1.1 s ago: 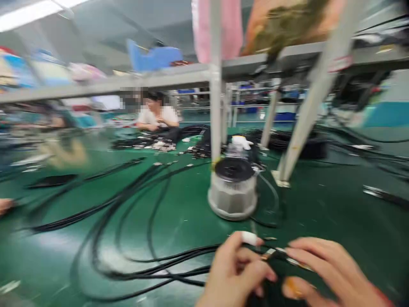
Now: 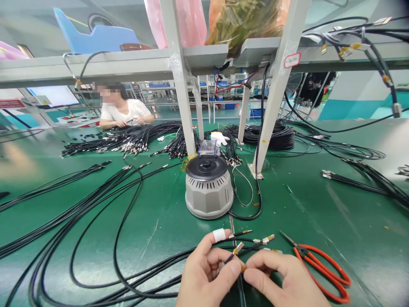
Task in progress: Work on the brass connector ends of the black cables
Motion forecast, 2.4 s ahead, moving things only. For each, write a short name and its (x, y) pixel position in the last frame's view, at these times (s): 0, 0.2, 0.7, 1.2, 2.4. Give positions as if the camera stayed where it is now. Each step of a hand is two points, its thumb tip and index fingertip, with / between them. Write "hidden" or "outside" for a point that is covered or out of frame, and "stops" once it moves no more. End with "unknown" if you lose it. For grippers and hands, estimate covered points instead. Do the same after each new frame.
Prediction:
black cable with brass connector: (120, 273) (119, 274) (120, 273) (118, 276) (115, 285)
left hand: (242, 259)/(230, 234) (237, 253)/(227, 238) (235, 266)/(233, 239) (234, 267)/(243, 257) (254, 291)/(235, 257)
right hand: (243, 269)/(243, 282) (257, 255)/(253, 261) (247, 256)/(253, 242) (247, 262)/(260, 252) (251, 278)/(258, 278)

